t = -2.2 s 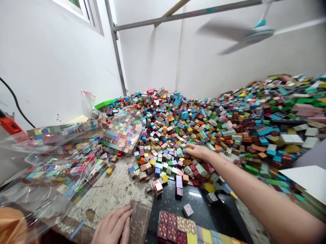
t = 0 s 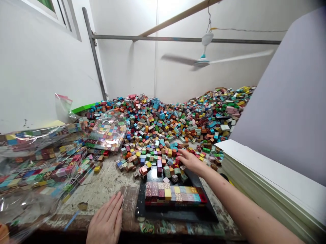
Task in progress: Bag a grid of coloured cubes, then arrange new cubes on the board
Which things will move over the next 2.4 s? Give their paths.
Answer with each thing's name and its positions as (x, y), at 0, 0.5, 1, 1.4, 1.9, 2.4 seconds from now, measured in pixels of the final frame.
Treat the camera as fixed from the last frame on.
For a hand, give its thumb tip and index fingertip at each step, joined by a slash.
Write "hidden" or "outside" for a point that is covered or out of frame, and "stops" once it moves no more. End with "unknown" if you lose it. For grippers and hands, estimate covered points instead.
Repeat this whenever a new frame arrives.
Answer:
small green and white patterned cube: (167, 172) (167, 172) (164, 172) (166, 168) (163, 162) (160, 160)
right hand: (180, 155)/(177, 149) (175, 162)/(174, 165) (168, 174)/(169, 180) (166, 163)/(165, 162) (165, 168)/(161, 164) (163, 163)/(159, 159)

